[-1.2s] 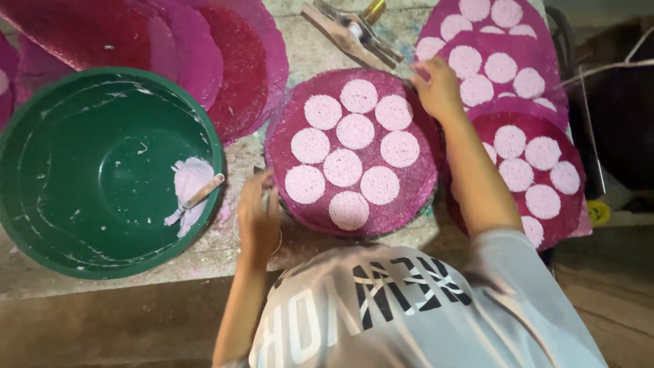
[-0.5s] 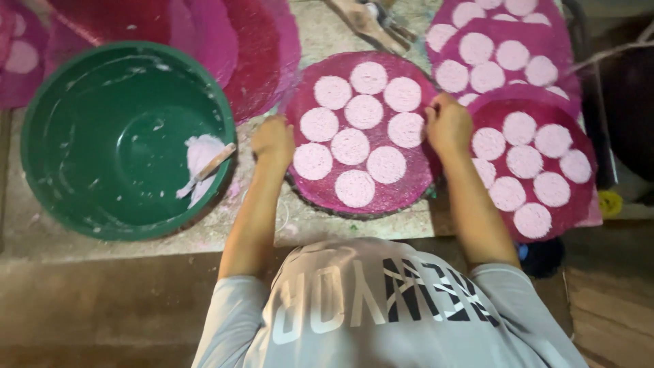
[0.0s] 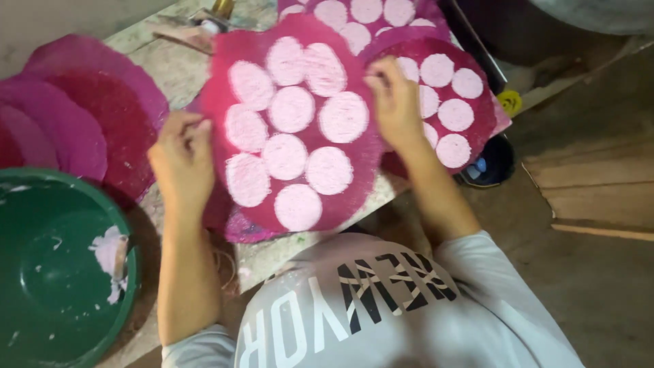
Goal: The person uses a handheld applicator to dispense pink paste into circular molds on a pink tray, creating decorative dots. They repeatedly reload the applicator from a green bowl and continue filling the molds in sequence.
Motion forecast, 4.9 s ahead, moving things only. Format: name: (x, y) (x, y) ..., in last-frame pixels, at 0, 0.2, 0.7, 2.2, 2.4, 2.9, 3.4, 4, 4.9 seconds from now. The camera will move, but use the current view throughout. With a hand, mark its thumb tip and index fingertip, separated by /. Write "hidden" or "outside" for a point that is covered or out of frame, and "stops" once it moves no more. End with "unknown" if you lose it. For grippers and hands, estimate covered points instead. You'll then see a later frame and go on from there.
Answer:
dark red mesh sheet with ten pink paste discs: (291, 130) (394, 117) (432, 105) stops
wooden paste press with brass cylinder: (194, 31) (194, 31) (194, 31) (299, 94) (297, 136) (272, 196) (242, 195) (237, 188) (242, 178)
white plastic ring mold: hidden hidden (246, 265) (228, 249) (210, 251) stops
white plastic ring mold: (219, 268) (219, 268) (219, 268) (265, 211) (250, 259) (243, 266) stops
left hand: (206, 124)/(202, 124) (323, 101)/(315, 95) (367, 69)/(362, 62) (235, 227)/(231, 232) (221, 273)/(219, 279) (157, 234)/(187, 192) (139, 233)/(169, 217) (142, 214)/(168, 209) (150, 198)/(177, 194)
right hand: (368, 75)/(371, 76) (487, 83)/(490, 86) (509, 94)/(511, 90) (335, 127)/(322, 120) (342, 149)/(328, 157) (311, 171)/(327, 196) (266, 179)/(303, 185) (256, 182)/(281, 177) (263, 167)/(287, 169)

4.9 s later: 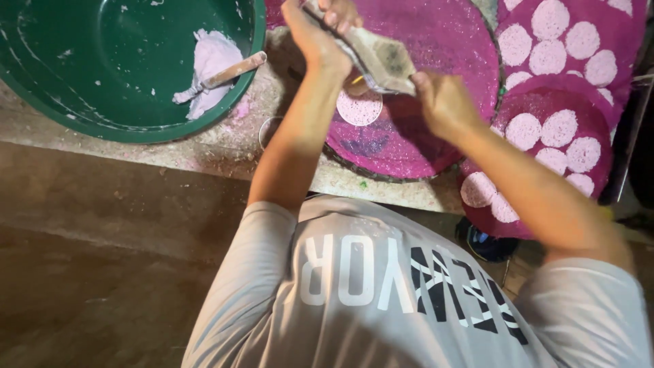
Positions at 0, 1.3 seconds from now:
wooden paste press with brass cylinder: (376, 61) (417, 199)
left hand: outside/(325, 12) (435, 262)/(474, 189)
right hand: (418, 73)/(420, 95) (458, 243)/(471, 206)

